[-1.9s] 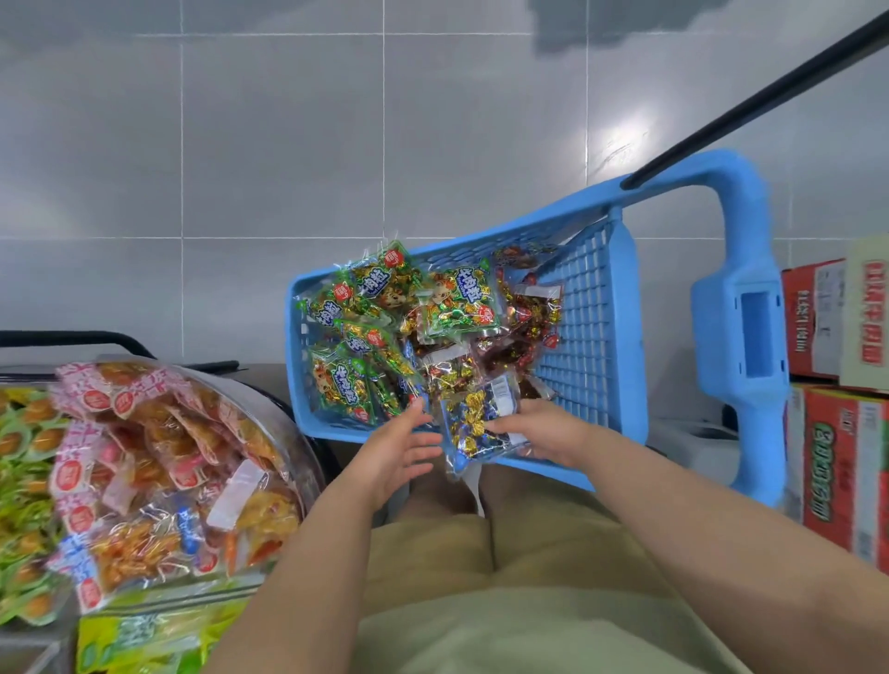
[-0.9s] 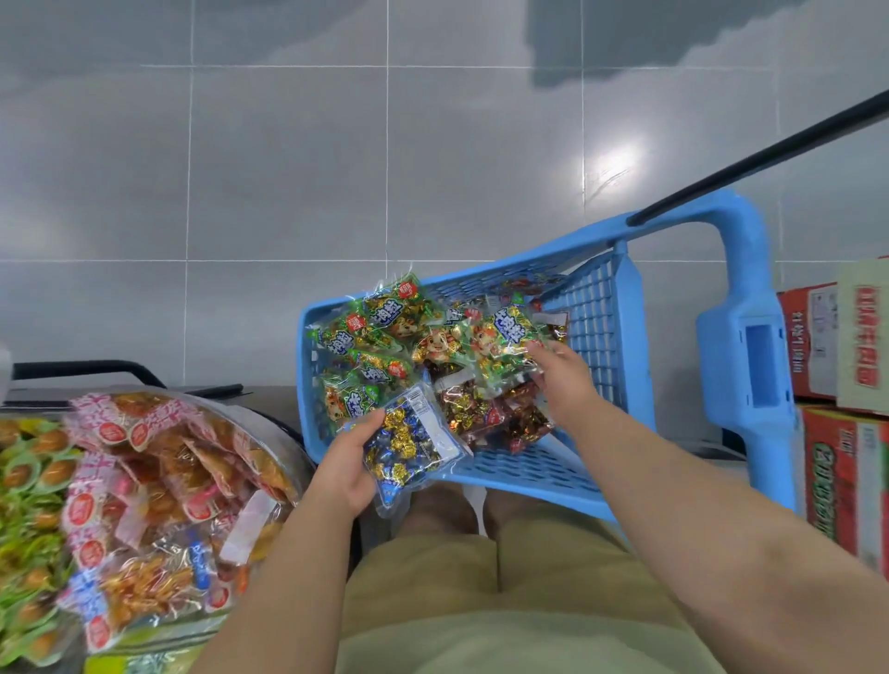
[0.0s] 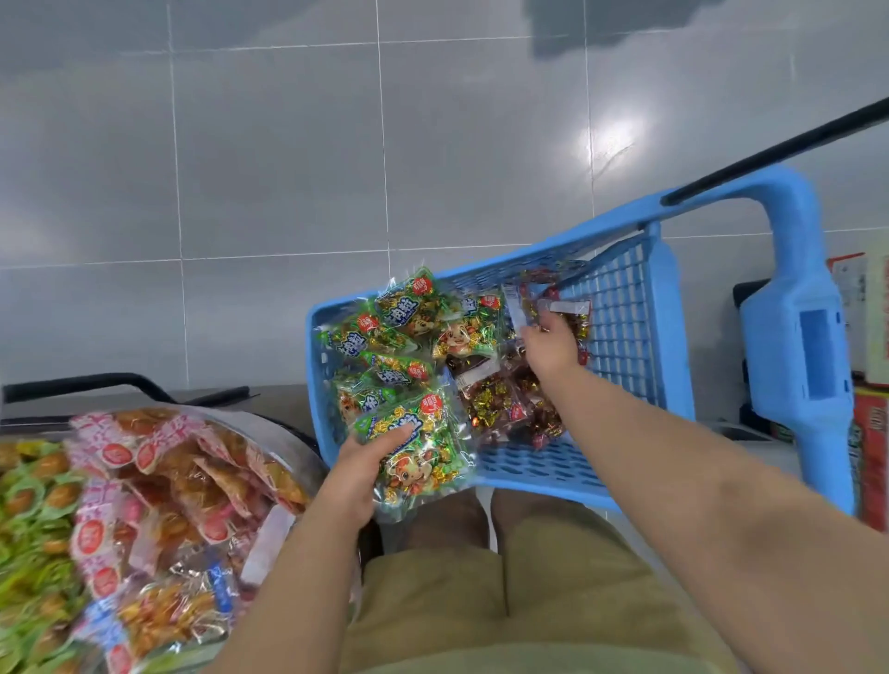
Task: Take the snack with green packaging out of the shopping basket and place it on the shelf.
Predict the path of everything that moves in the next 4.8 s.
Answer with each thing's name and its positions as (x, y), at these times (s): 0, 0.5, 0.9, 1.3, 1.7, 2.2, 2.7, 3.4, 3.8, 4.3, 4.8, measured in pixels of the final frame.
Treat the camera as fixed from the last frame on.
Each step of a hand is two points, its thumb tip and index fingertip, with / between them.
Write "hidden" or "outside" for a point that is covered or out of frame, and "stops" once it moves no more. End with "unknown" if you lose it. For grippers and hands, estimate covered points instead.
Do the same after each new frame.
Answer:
green beef snack packet: (415, 452) (406, 463) (410, 471) (429, 551) outside outside outside outside outside outside outside
blue beef snack packet: (524, 308) (525, 330) (559, 379) (510, 469) outside outside outside outside outside outside outside
left hand: (416, 419)/(386, 415) (401, 437)/(379, 427) (410, 441)/(367, 433) (432, 550)/(399, 505) outside outside outside outside outside outside outside
right hand: (522, 326)/(532, 313) (520, 341)/(527, 343) (582, 388)/(602, 402) (547, 459)/(545, 441) outside/(415, 599) outside outside outside outside outside outside

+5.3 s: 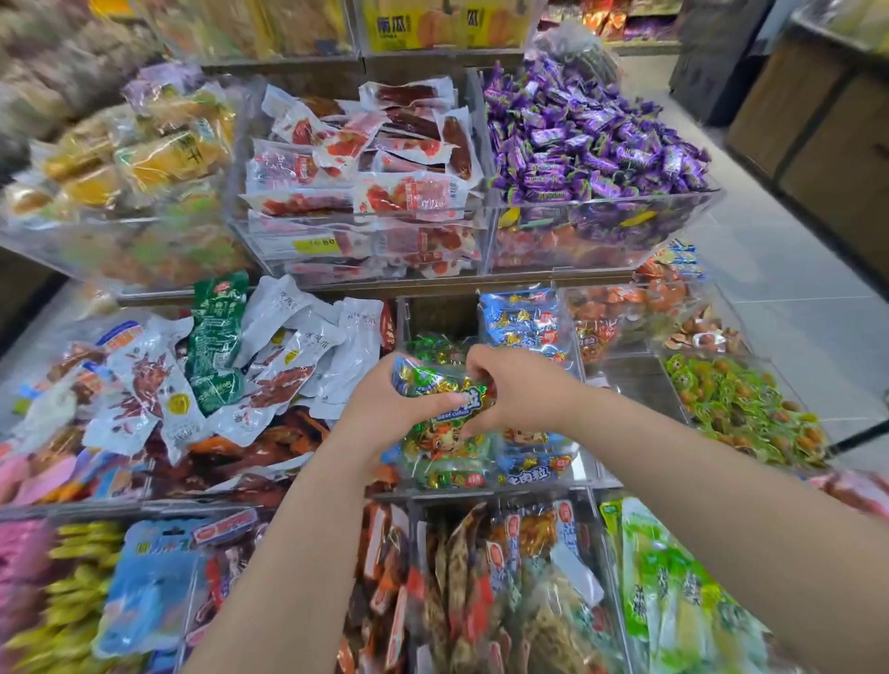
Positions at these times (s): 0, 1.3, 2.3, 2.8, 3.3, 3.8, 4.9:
blue beef snack packet: hidden (376, 392) (428, 316) (460, 400) (529, 422) (533, 420) (532, 448)
green beef snack packet: (444, 403) (435, 320) (440, 321) stops
left hand: (469, 399)/(431, 373) (385, 362)/(372, 351) (366, 318)/(382, 331) (446, 371)/(447, 363) (544, 466)/(506, 403) (541, 455)/(481, 413) outside
right hand: (456, 440)/(474, 386) (446, 317)/(444, 298) (432, 310)/(454, 301) (464, 408)/(467, 317) (554, 448)/(555, 422) (550, 446)/(549, 375) outside

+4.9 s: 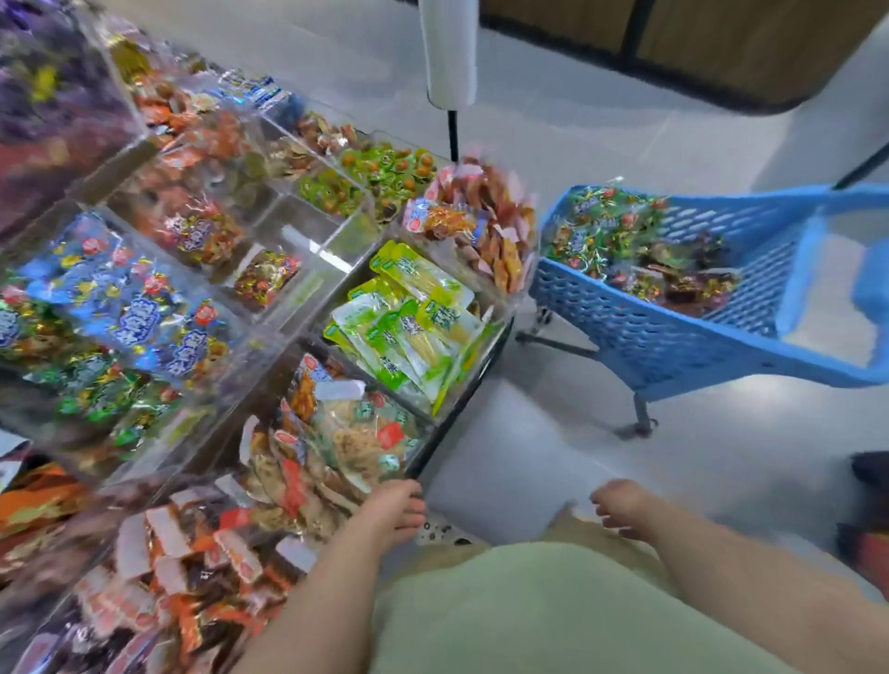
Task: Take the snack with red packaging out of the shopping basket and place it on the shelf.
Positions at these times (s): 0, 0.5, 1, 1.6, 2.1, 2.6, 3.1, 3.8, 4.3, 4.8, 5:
blue beef snack packet: hidden hidden hidden hidden (629, 267) (671, 269) (636, 252) (599, 261) (599, 266) (597, 243) (598, 227)
right hand: (596, 503)/(596, 508) (798, 580)/(794, 586) (778, 461)/(781, 462) (716, 294)/(713, 297) (627, 272)/(630, 287) (689, 283)/(700, 279) (720, 244)/(723, 243) (713, 255)/(731, 250) (706, 254)/(715, 259) (728, 259)/(718, 260) (740, 235)/(736, 244)

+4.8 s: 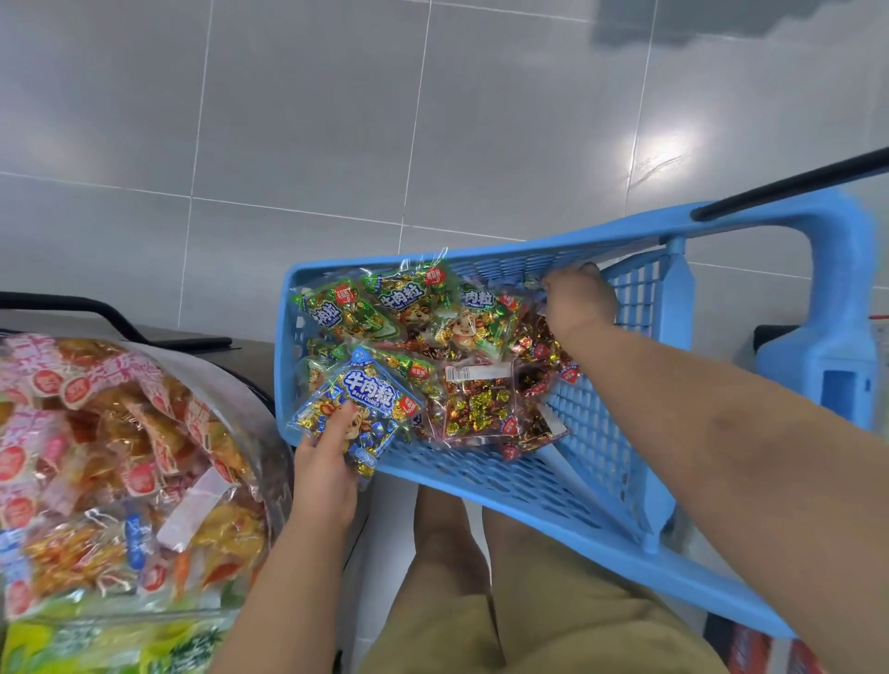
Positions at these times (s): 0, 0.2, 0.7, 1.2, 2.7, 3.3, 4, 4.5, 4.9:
blue beef snack packet: hidden (547, 300) (369, 392) (326, 417) (336, 411) hidden hidden hidden hidden
green beef snack packet: (479, 321) (479, 321) (479, 321) (479, 321) (524, 359) (353, 450) outside outside outside
red beef snack packet: (479, 403) (479, 403) (479, 403) (479, 403) (479, 403) (408, 353) (260, 516) outside outside
left hand: (353, 407)/(350, 399) (335, 398)/(332, 399) (343, 377)/(370, 372) (313, 416)/(342, 394) (343, 392)/(327, 381) (346, 457)/(321, 404) outside outside outside
right hand: (567, 294)/(555, 289) (566, 298)/(566, 307) (421, 384)/(420, 397) (356, 403)/(397, 347) (547, 379)/(547, 390) (386, 426)/(423, 390) (250, 559)/(225, 517) outside outside

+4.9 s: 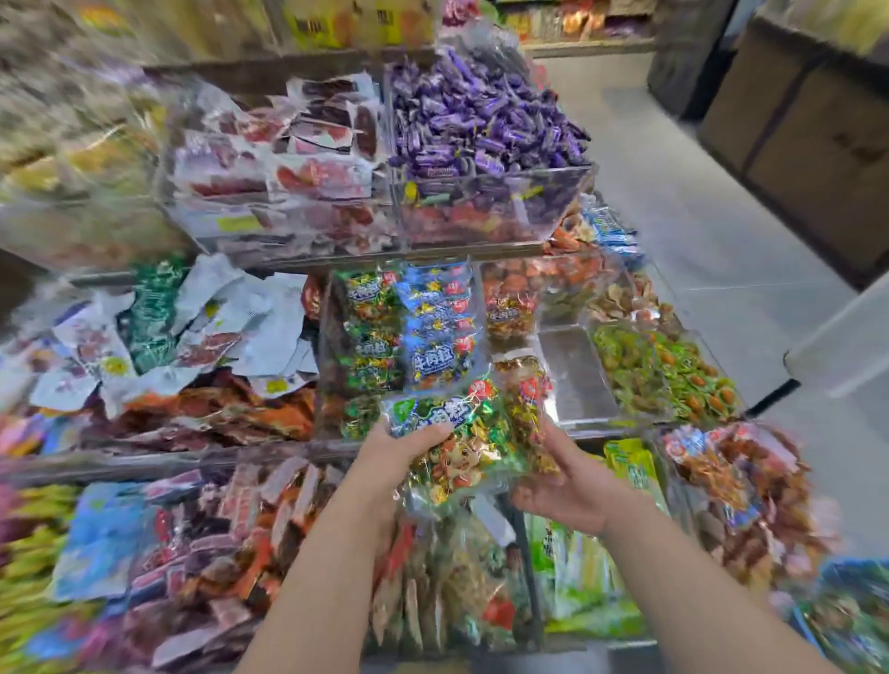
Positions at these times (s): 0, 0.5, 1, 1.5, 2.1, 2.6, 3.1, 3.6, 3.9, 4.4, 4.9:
green beef snack packet: (453, 442) (442, 374) (429, 310) (434, 316) (439, 308) (439, 306) (439, 308) (439, 306) (439, 309) (439, 310) (440, 318)
red beef snack packet: (528, 421) (531, 356) (529, 282) (523, 300) (511, 301) (514, 299) (513, 285) (513, 285) (513, 285) (513, 285) hidden
red beef snack packet: (518, 368) (518, 368) (518, 368) (518, 368) (518, 368) (518, 368) (515, 373) (514, 332) (514, 332) (511, 331) (518, 308)
left hand: (458, 422)/(422, 408) (449, 346)/(426, 347) (420, 302)/(414, 303) (426, 309)/(419, 312) (435, 294)/(421, 304) (427, 298)/(425, 300) (425, 301)/(426, 299) (427, 300)/(428, 299) (426, 299)/(426, 301) (426, 299)/(426, 302) (443, 304)/(425, 307)
right hand: (532, 420)/(503, 434) (536, 360)/(537, 359) (529, 311)/(534, 300) (530, 330)/(547, 305) (525, 340)/(503, 328) (520, 332)/(532, 323) (519, 378)/(557, 369) (549, 309)/(542, 323) (507, 347)/(541, 319) (508, 334)/(564, 314) (458, 312)/(461, 299)

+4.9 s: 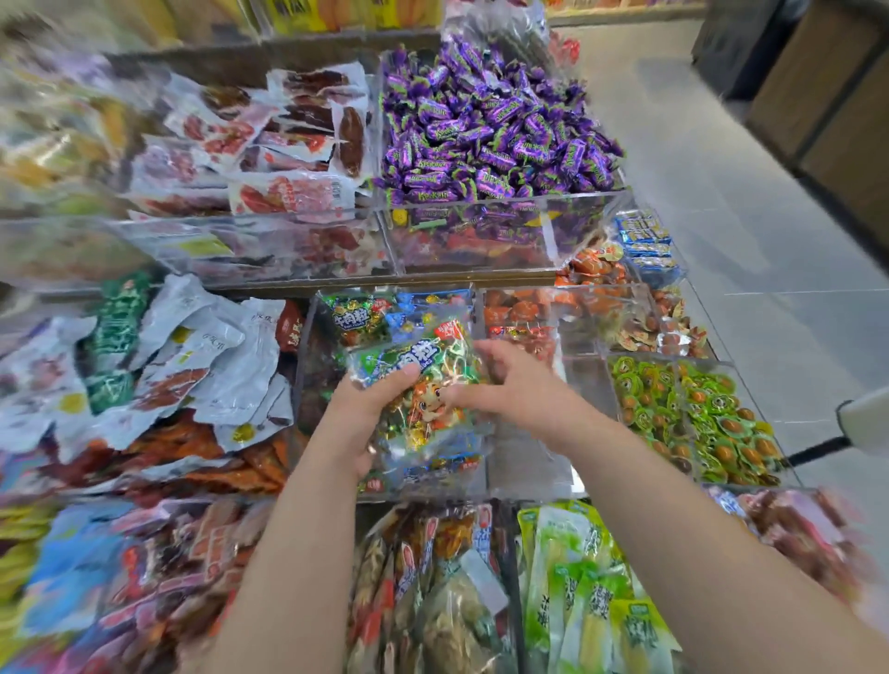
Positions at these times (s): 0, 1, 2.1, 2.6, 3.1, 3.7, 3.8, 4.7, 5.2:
blue beef snack packet: hidden hidden hidden hidden hidden hidden (211, 438) (320, 458) (344, 477)
blue beef snack packet: hidden (176, 424) (206, 419) (206, 418) (199, 416) (256, 427) (305, 388) (340, 545) (480, 519)
green beef snack packet: (421, 385) (280, 354) (352, 334) (356, 330) (342, 341) (351, 346) stops
left hand: (426, 366)/(410, 355) (146, 418)/(194, 387) (200, 396)/(196, 378) (200, 399)/(212, 376) (188, 395)/(208, 374) (245, 410)/(243, 394) (231, 405)/(221, 405) (355, 483)/(334, 457) (341, 462)/(348, 446)
right hand: (439, 386)/(451, 353) (287, 378)/(278, 369) (372, 348)/(351, 292) (379, 331)/(354, 295) (322, 342)/(323, 291) (263, 426)/(302, 376) (314, 388)/(328, 383) (349, 544)/(397, 421) (476, 538)/(487, 509)

